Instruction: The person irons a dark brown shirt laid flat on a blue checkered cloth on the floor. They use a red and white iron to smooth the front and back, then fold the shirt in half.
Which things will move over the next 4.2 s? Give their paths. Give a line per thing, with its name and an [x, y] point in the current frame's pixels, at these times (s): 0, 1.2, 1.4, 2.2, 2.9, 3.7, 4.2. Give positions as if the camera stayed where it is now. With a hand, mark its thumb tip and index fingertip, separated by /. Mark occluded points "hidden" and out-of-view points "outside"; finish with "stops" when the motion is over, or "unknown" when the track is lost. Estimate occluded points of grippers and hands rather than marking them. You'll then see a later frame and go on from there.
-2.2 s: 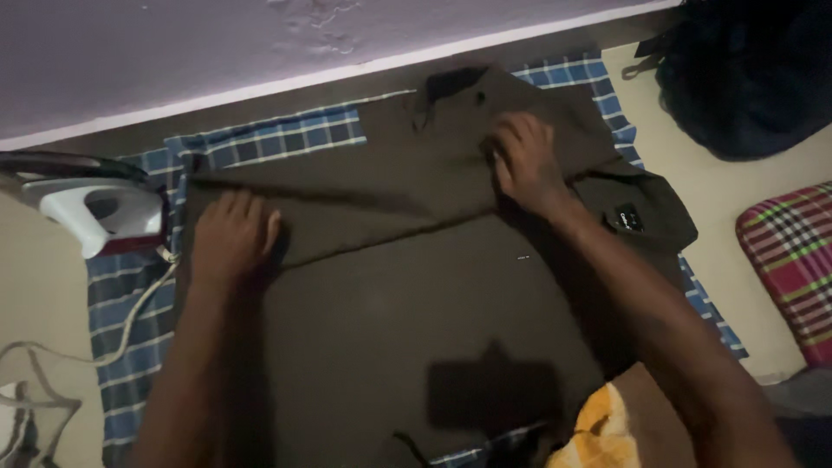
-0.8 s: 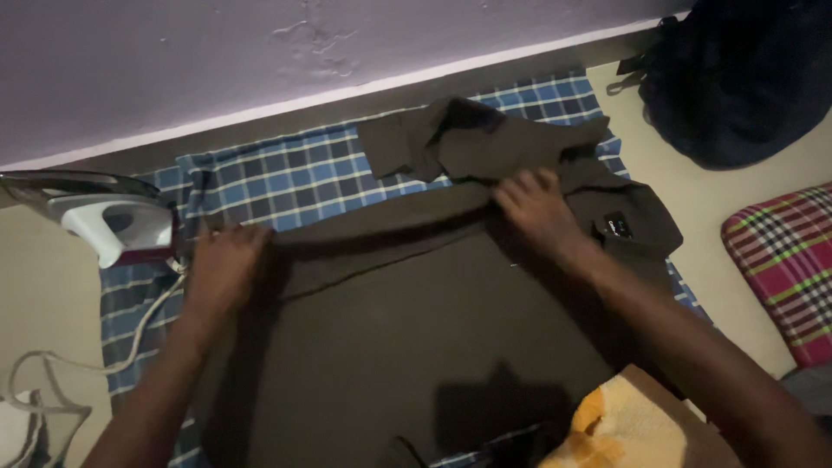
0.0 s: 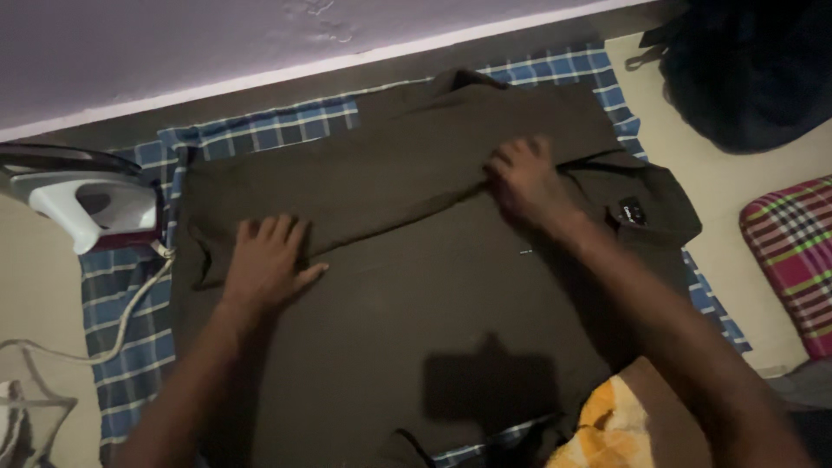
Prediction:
left hand: [322, 266]/[299, 223] [265, 210]/[244, 174] [259, 190]/[256, 161] [217, 217]/[222, 207] [179, 250]/[184, 226] [169, 322]/[175, 300] [172, 327]/[174, 307]
right hand: [500, 181]/[487, 160] [460, 157]/[452, 127] [456, 137]/[454, 125] [568, 168]/[567, 139] [597, 185]/[597, 170] [612, 226]/[616, 198] [634, 237]/[631, 219]

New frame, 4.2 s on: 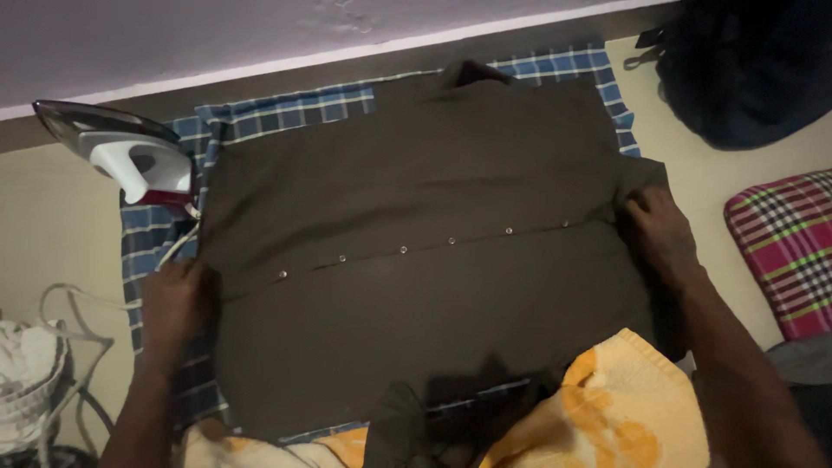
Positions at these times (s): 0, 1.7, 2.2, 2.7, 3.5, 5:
left hand: [198, 287]/[201, 269] [221, 133]/[208, 130] [204, 135]/[198, 127] [202, 130]/[195, 121] [290, 166]/[271, 146] [270, 216]/[243, 188]

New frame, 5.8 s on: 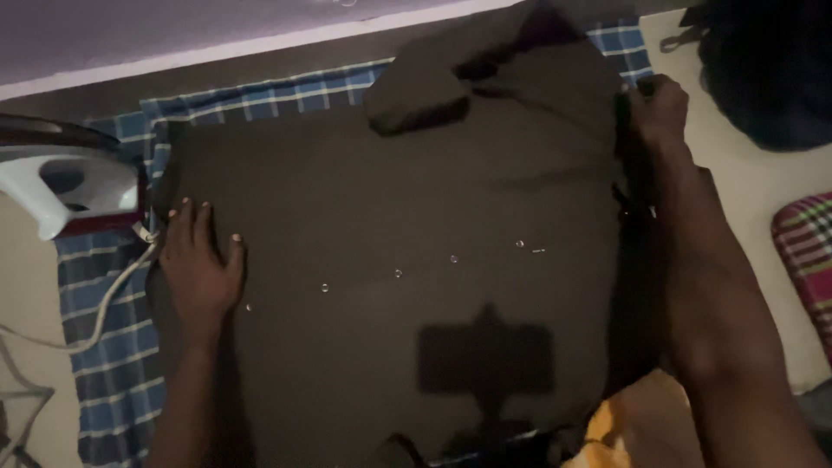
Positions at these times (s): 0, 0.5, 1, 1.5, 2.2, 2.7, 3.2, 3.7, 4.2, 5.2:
red and white iron: [68, 179] [68, 179] [68, 179] [68, 179] [68, 179] [68, 179] [68, 179] [70, 158] [88, 135] [305, 225]
left hand: [237, 238]/[203, 204] [234, 236]/[202, 203] [250, 235]/[223, 202] [302, 221]/[269, 184] [339, 243]/[324, 201] [204, 267]/[175, 227] [197, 262]/[174, 230] [201, 258]/[186, 236] [207, 260]/[189, 237] [205, 265]/[183, 231]
right hand: [627, 93]/[641, 89] [635, 80]/[642, 79] [487, 168]/[506, 127] [512, 187]/[545, 150] [431, 230]/[448, 184] [483, 218]/[517, 177] [394, 191]/[407, 169] [109, 235]/[54, 238] [130, 203]/[105, 208] [311, 217]/[316, 200]

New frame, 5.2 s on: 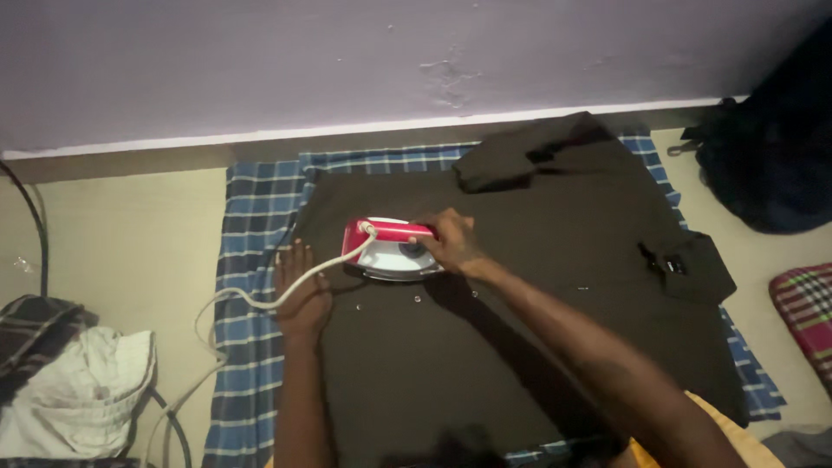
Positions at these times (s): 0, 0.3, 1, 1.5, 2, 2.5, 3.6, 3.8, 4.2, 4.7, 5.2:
red and white iron: [400, 250] [414, 260] [416, 258] [428, 260] [444, 243] [483, 248] [481, 247] [482, 249] [473, 250] [423, 263] [390, 270]
left hand: [319, 277]/[306, 248] [323, 274]/[305, 249] [316, 275]/[305, 256] [316, 277]/[302, 257] [319, 276]/[305, 257] [317, 276]/[304, 256] [327, 331]/[293, 305] [330, 330]/[293, 303] [330, 330]/[288, 305] [331, 331]/[284, 306] [331, 331]/[281, 307]
right hand: [413, 241]/[414, 230] [420, 252]/[421, 240] [428, 236]/[419, 248] [442, 227]/[439, 230] [425, 224]/[438, 236] [445, 236]/[479, 238] [451, 247]/[486, 245] [447, 247]/[482, 241] [440, 250]/[474, 243] [392, 270]/[427, 257] [356, 279]/[393, 263]

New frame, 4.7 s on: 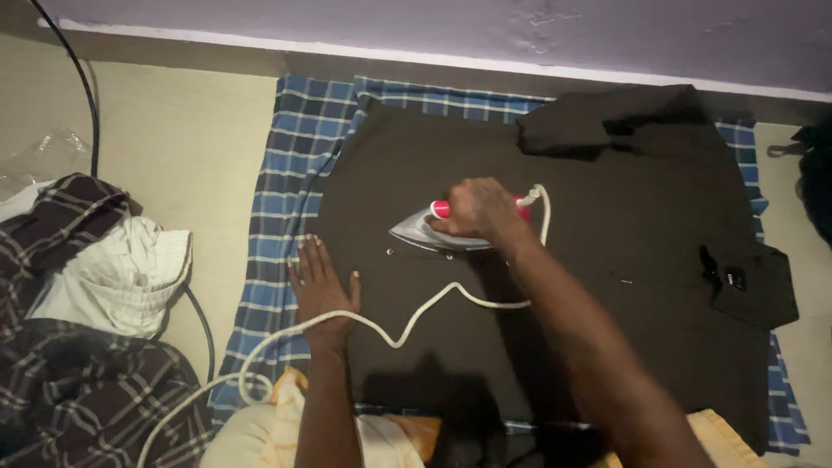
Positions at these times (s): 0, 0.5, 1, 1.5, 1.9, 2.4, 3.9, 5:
red and white iron: [460, 225] [425, 226] [396, 223] [392, 222] [439, 223] [433, 224] [445, 224] [410, 225]
right hand: [428, 226]/[466, 219] [390, 228]/[430, 219] [358, 228]/[392, 213] [353, 224]/[389, 212] [407, 221]/[444, 215] [401, 224]/[439, 218] [413, 225]/[444, 219] [373, 226]/[412, 217]

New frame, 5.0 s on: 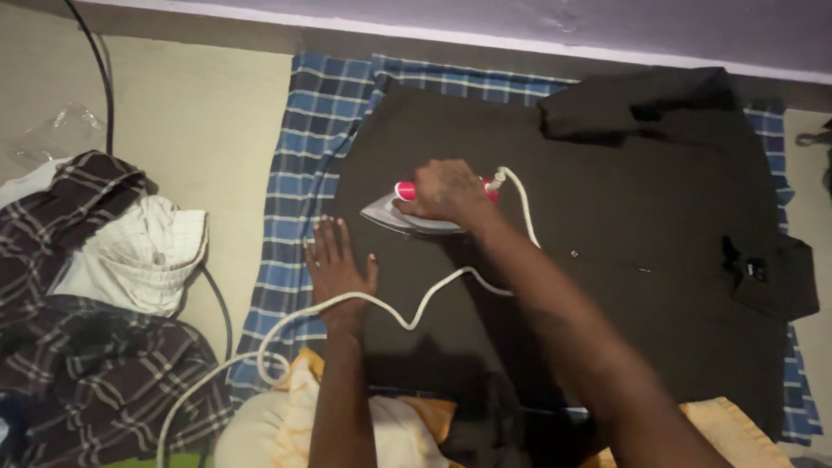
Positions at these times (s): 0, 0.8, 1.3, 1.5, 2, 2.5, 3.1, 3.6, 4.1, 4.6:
red and white iron: [432, 207] [429, 188] [427, 166] [427, 157] [432, 142] [432, 180] [442, 164] [455, 126] [456, 124] [454, 180]
right hand: [396, 208]/[434, 199] [392, 187]/[430, 179] [389, 160]/[432, 160] [389, 151]/[432, 149] [397, 137]/[438, 137] [399, 178]/[433, 170] [407, 160]/[447, 161] [421, 116]/[458, 114] [423, 112]/[453, 110] [421, 175]/[460, 174]

